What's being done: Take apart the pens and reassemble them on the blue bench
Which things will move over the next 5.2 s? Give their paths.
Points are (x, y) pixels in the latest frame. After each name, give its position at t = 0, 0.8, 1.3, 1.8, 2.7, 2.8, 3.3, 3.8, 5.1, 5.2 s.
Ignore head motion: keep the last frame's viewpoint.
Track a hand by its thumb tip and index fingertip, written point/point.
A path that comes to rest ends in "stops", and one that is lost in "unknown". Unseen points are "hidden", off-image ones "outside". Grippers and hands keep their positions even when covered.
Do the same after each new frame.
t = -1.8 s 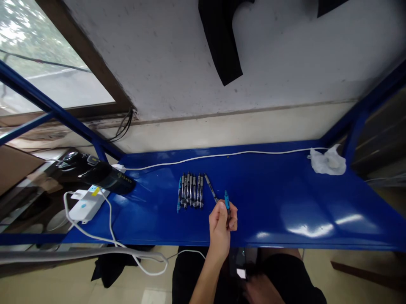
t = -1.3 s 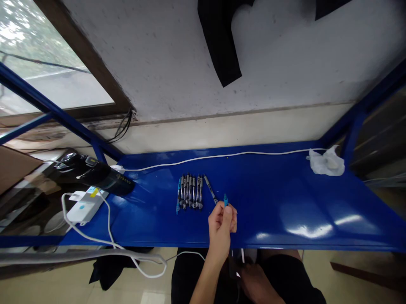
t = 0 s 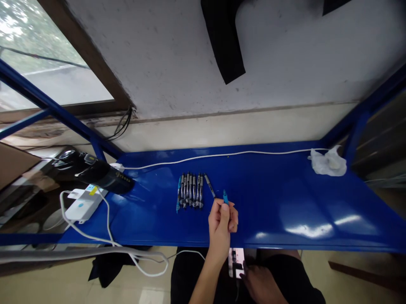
left hand: (225, 203)/(232, 209) (223, 204)/(238, 210) (226, 204)/(239, 210) (224, 204)/(238, 205) (227, 205)/(239, 210) (230, 205)/(241, 209) (226, 203)/(237, 199) (224, 203)/(238, 208) (227, 206)/(236, 216) (227, 206)/(236, 215)
right hand: (248, 274)/(243, 275) (250, 275)/(247, 280) (249, 275)/(245, 278) (247, 275)/(244, 276) (250, 275)/(246, 277) (250, 275)/(245, 277) (250, 276)/(245, 274) (250, 276)/(244, 273) (250, 271)/(245, 268) (250, 270)/(244, 263)

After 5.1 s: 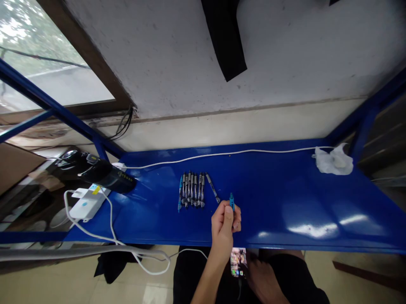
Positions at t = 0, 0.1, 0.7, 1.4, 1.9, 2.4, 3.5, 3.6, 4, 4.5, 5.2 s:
blue pen: (232, 207) (231, 207) (232, 206) (230, 210) (237, 211) (241, 207) (247, 212) (247, 212) (247, 213) (245, 217) (247, 218)
left hand: (229, 205)/(238, 215) (228, 205)/(238, 215) (229, 204)/(239, 215) (227, 202)/(236, 210) (229, 206)/(225, 190) (231, 203)/(234, 199) (242, 208)/(248, 207) (242, 208)/(247, 207) (241, 209)/(246, 205) (241, 214)/(237, 197) (246, 217)/(244, 211)
right hand: (252, 270)/(247, 267) (252, 269)/(246, 261) (246, 260)/(240, 250) (242, 239)/(240, 225) (240, 218)/(236, 215) (253, 214)/(248, 216) (252, 213)/(249, 224) (251, 214)/(248, 223) (249, 215)/(246, 224) (247, 217)/(242, 232) (248, 222)/(243, 230)

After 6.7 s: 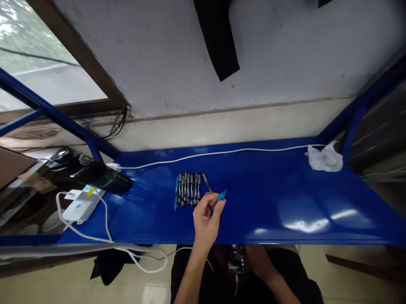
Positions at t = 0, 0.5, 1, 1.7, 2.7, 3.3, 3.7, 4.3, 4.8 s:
blue pen: (217, 200) (217, 202) (216, 201) (216, 200) (215, 188) (226, 191) (220, 193) (211, 194) (208, 196)
left hand: (222, 201)/(223, 200) (223, 199)/(221, 204) (220, 201)/(220, 204) (220, 200)/(221, 196) (218, 198)/(218, 181) (238, 204)/(231, 184) (234, 203)/(224, 187) (222, 202)/(214, 188) (200, 202)/(195, 190)
right hand: (239, 245)/(235, 236) (235, 246)/(230, 234) (235, 241)/(234, 230) (236, 244)/(234, 234) (231, 251)/(233, 233) (235, 245)/(235, 232) (245, 243)/(243, 233) unknown

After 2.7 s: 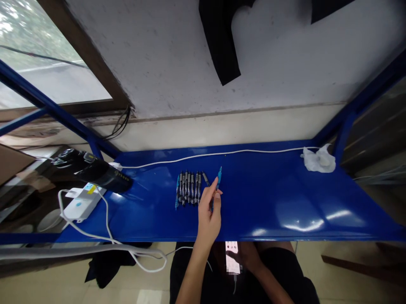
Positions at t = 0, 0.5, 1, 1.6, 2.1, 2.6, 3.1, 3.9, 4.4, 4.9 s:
blue pen: (216, 187) (226, 190) (220, 192) (212, 193) (209, 195) (209, 195) (216, 199) (247, 160) stops
left hand: (218, 196)/(218, 180) (237, 202)/(230, 183) (234, 202)/(223, 186) (222, 201)/(214, 187) (201, 200)/(196, 189) (207, 206)/(205, 197) (209, 210)/(209, 214) (229, 252)/(223, 242) (227, 243)/(224, 237) (227, 241)/(226, 235)
right hand: (230, 252)/(231, 233) (233, 245)/(233, 233) (243, 243)/(241, 233) unknown

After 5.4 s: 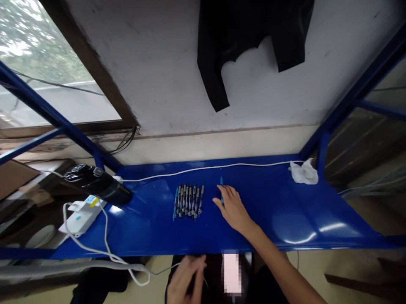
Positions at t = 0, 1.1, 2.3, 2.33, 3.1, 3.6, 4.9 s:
blue pen: (223, 191) (207, 201) (203, 202) (203, 202) (205, 201) stops
left hand: (196, 263)/(201, 251) (192, 209)/(189, 190) (186, 204)/(188, 191) (186, 204)/(188, 191) (173, 199)/(173, 193) (177, 200)/(178, 196) (177, 201)/(176, 199)
right hand: (215, 197)/(215, 185) (226, 174)/(223, 175) (207, 205)/(203, 201) (207, 205)/(203, 202) (237, 172)/(234, 180) (234, 173)/(233, 180) (203, 217)/(205, 206)

